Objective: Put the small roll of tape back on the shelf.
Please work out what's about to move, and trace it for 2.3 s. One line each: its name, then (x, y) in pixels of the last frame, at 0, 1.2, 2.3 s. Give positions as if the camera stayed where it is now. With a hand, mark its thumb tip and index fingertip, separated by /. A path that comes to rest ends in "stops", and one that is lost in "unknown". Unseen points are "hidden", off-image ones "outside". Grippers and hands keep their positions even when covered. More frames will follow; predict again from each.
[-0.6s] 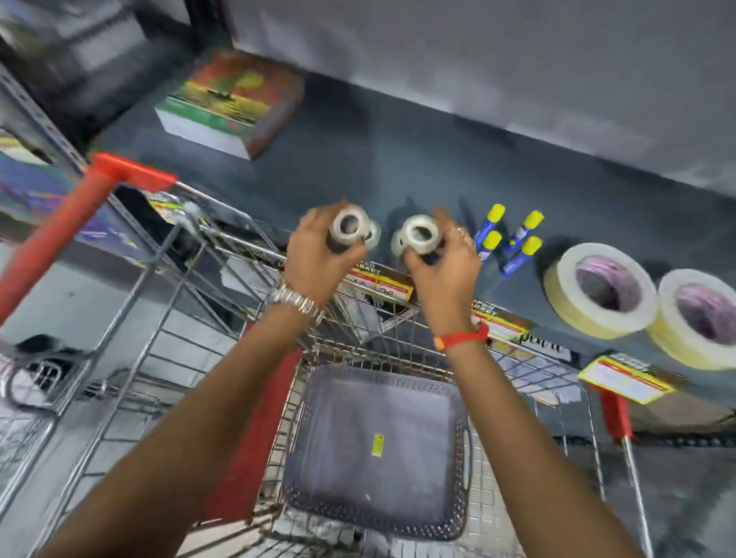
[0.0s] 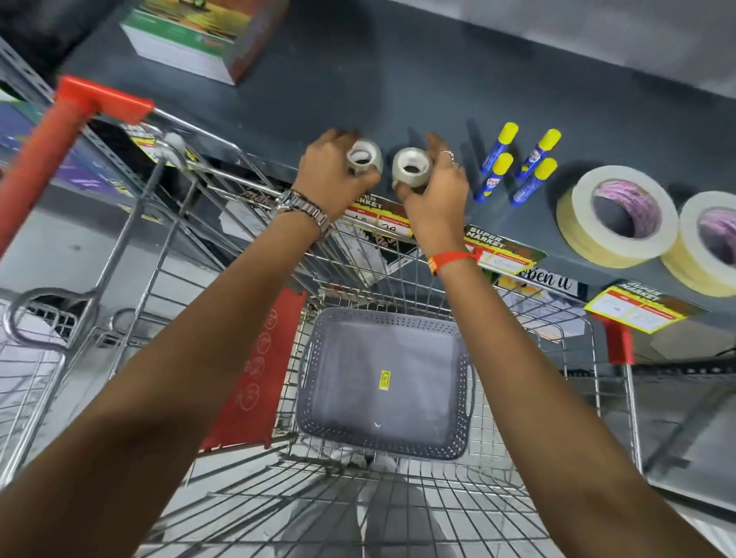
left hand: (374, 167)/(362, 141) (380, 147)/(361, 125) (612, 189)/(574, 180)
right hand: (398, 181)/(428, 135) (446, 212)/(454, 189) outside

